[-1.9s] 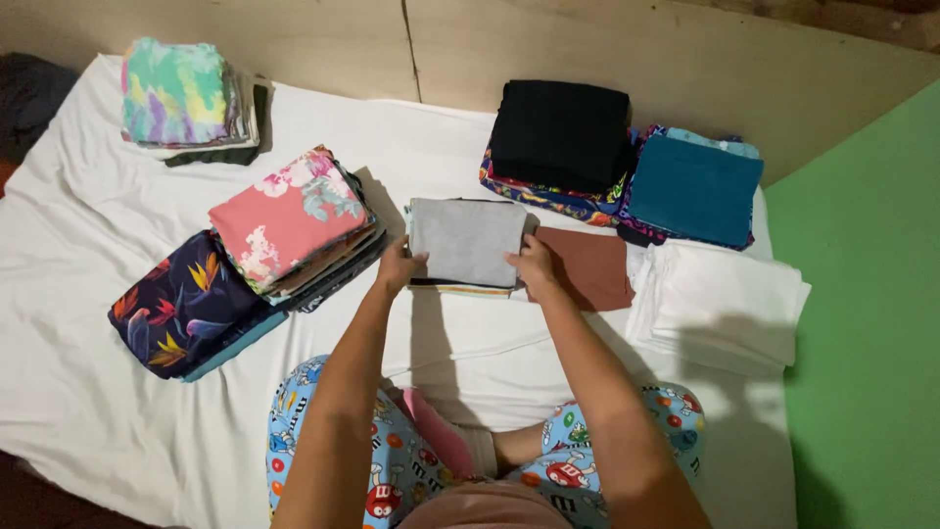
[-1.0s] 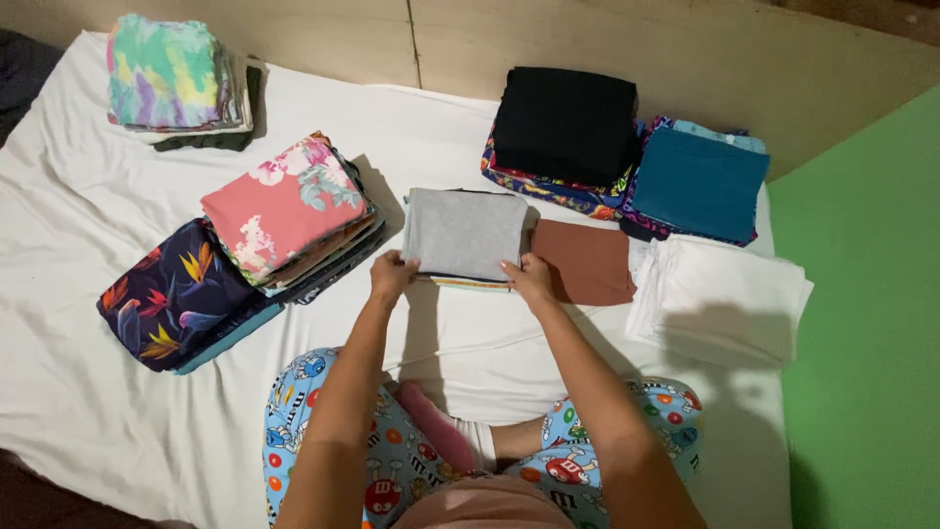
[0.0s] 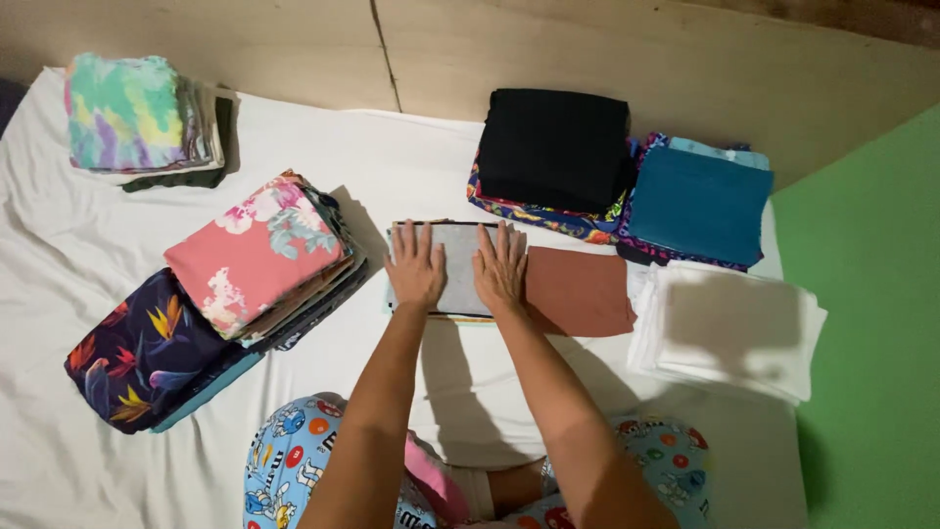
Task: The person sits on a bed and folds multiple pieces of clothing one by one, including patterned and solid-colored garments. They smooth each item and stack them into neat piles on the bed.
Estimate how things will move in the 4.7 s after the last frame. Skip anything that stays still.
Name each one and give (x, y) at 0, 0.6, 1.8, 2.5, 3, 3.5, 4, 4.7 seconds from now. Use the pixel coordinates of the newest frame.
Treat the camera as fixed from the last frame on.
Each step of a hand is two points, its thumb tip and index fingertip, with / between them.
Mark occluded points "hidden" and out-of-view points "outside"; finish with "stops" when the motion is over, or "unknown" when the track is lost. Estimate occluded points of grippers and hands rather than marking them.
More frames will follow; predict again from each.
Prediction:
folded rust-brown garment: (577, 291) (572, 296) (480, 383) (484, 385) (491, 381) (464, 269) stops
left hand: (440, 246)/(429, 224) (433, 320)/(442, 302) (425, 360)/(427, 363) (477, 386)/(464, 357) (462, 380)/(449, 380) (412, 248)/(413, 243) (403, 254)/(405, 257) (448, 254)/(444, 229)
right hand: (478, 252)/(482, 223) (541, 307)/(543, 297) (519, 337)/(519, 328) (490, 371)/(482, 345) (508, 363)/(533, 353) (501, 251)/(505, 237) (508, 240)/(510, 234) (461, 261)/(461, 233)

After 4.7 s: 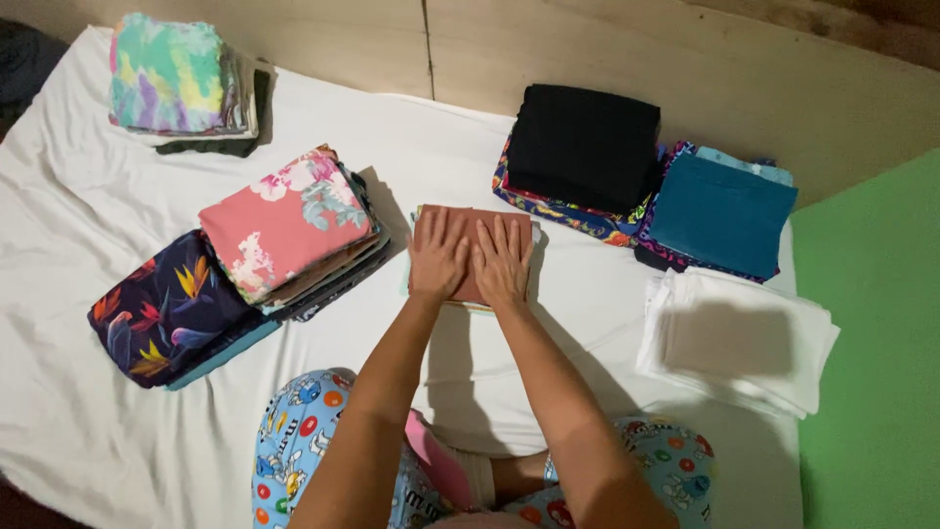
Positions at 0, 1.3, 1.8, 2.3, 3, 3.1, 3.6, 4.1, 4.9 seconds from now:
folded rust-brown garment: (473, 256) (466, 254) (437, 177) (418, 121) (421, 129) stops
stack of folded solid-colored garments: (470, 303) (463, 301) (443, 235) (428, 173) stops
folded black garment: (583, 144) (583, 144) (583, 144) (583, 144) (583, 144) (583, 144) (564, 137) (507, 252) (487, 294)
left hand: (465, 239)/(463, 214) (439, 230)/(411, 247) (399, 164)/(377, 186) (372, 128)/(342, 135) (466, 187)/(472, 183) (484, 174)/(482, 180) (513, 147)/(497, 157) (461, 268)/(456, 265) (482, 292)/(480, 263)
right hand: (477, 247)/(479, 220) (487, 251)/(508, 264) (453, 165)/(494, 173) (452, 125)/(472, 120) (569, 210)/(580, 198) (599, 205)/(606, 206) (583, 164)/(597, 182) (530, 283)/(535, 289) (474, 291)/(476, 262)

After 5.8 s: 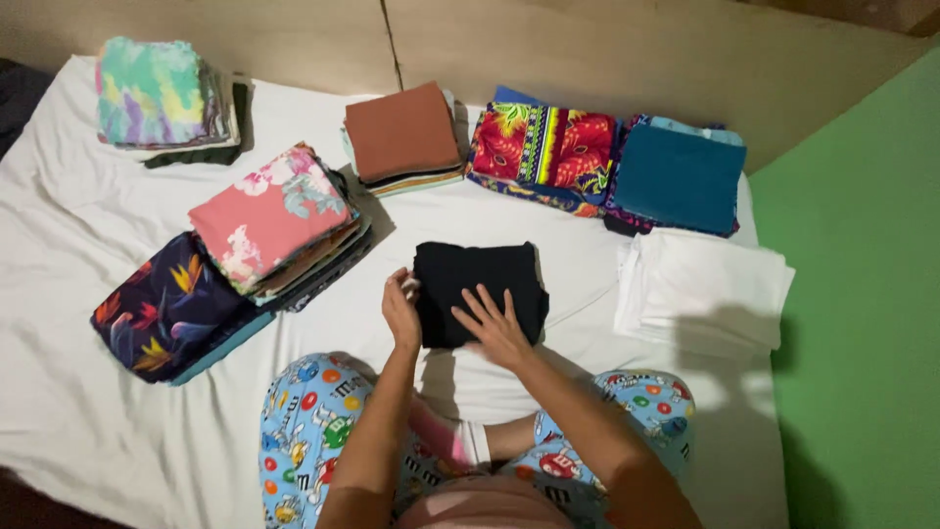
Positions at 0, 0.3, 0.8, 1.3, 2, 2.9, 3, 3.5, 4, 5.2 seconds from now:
folded black garment: (479, 294) (479, 294) (473, 305) (470, 306) (473, 320) (472, 307) (472, 303) (472, 306) (472, 306) (472, 327)
left hand: (389, 277)/(405, 270) (403, 306)/(431, 311) (431, 304)/(428, 302) (443, 317)/(432, 300) (431, 321)/(417, 300) (420, 301)/(418, 295) (431, 305)/(408, 281) (476, 306)/(466, 280) (438, 311)/(410, 289) (435, 346)/(432, 352)
right hand: (467, 346)/(450, 310) (473, 300)/(461, 282) (461, 350)/(457, 319) (498, 282)/(503, 258) (518, 331)/(514, 321) (514, 282)/(526, 275) (514, 279)/(525, 260) (484, 296)/(480, 271) (498, 304)/(515, 271) (509, 325)/(520, 309)

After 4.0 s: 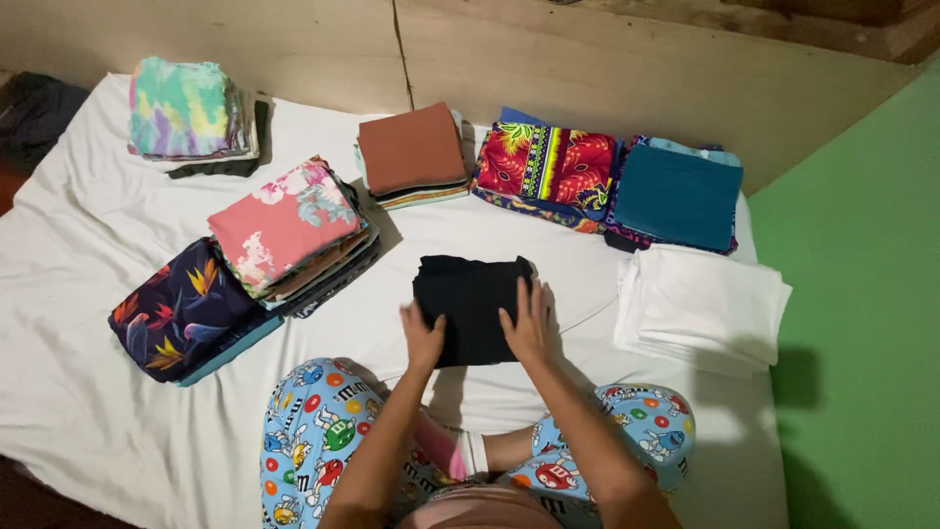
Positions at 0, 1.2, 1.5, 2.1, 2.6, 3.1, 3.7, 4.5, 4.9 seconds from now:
folded black garment: (474, 312) (475, 330) (470, 287) (406, 110) (406, 127) stops
bundle of folded black garments: (483, 325) (483, 325) (483, 325) (483, 325) (483, 325) (483, 325) (477, 301) stops
left hand: (442, 315)/(416, 294) (439, 348)/(436, 354) (428, 314)/(429, 307) (354, 123)/(351, 132) (377, 166)/(350, 137) (441, 290)/(419, 264) (458, 282)/(418, 251) (455, 307)/(436, 246) (446, 294)/(433, 283)
right hand: (501, 308)/(518, 276) (512, 330)/(523, 315) (496, 270)/(503, 261) (454, 112)/(474, 109) (451, 167)/(459, 132) (486, 284)/(494, 258) (492, 313)/(499, 283) (503, 337)/(491, 314) (502, 299)/(507, 280)

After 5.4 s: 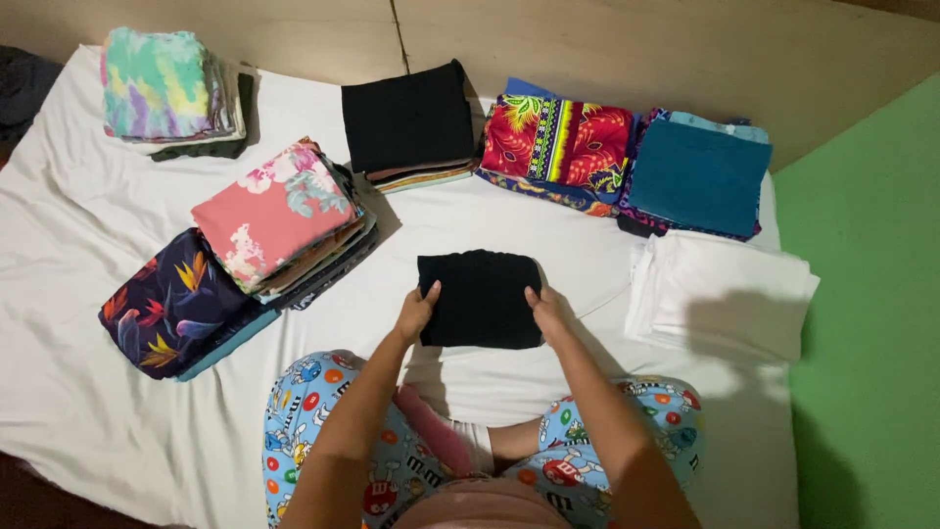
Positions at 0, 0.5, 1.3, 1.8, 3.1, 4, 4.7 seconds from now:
bundle of folded black garments: (479, 300) (477, 302) (475, 303) (475, 303) (460, 252) (407, 108) (404, 107)
left hand: (440, 281)/(443, 291) (439, 278)/(417, 270) (472, 286)/(471, 260) (474, 294)/(476, 268) (439, 250)/(430, 246) (374, 130)/(345, 122) (378, 145)/(339, 100)
right hand: (526, 282)/(530, 298) (516, 276)/(529, 249) (501, 285)/(504, 256) (482, 288)/(479, 263) (483, 245)/(516, 255) (445, 110)/(475, 105) (461, 140)/(488, 118)

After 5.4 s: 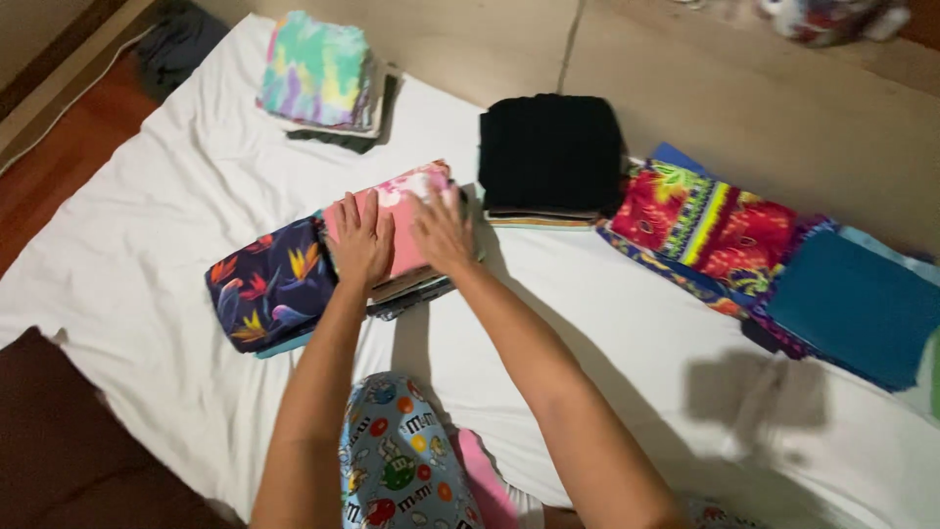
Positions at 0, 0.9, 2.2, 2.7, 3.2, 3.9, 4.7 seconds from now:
clothes stack with pink floral top: (394, 228) (412, 241) (435, 253) (400, 209) (407, 192) (402, 179) (402, 179)
left hand: (389, 217)/(376, 192) (371, 224)/(347, 206) (386, 246)/(395, 254) (346, 198)/(362, 206) (347, 188)/(343, 189) (557, 218)/(565, 182) (593, 215)/(590, 211)
right hand: (412, 223)/(406, 191) (444, 226)/(453, 232) (477, 233)/(489, 248) (432, 185)/(458, 203) (462, 177)/(472, 200) (617, 257)/(618, 250) (722, 290)/(719, 299)

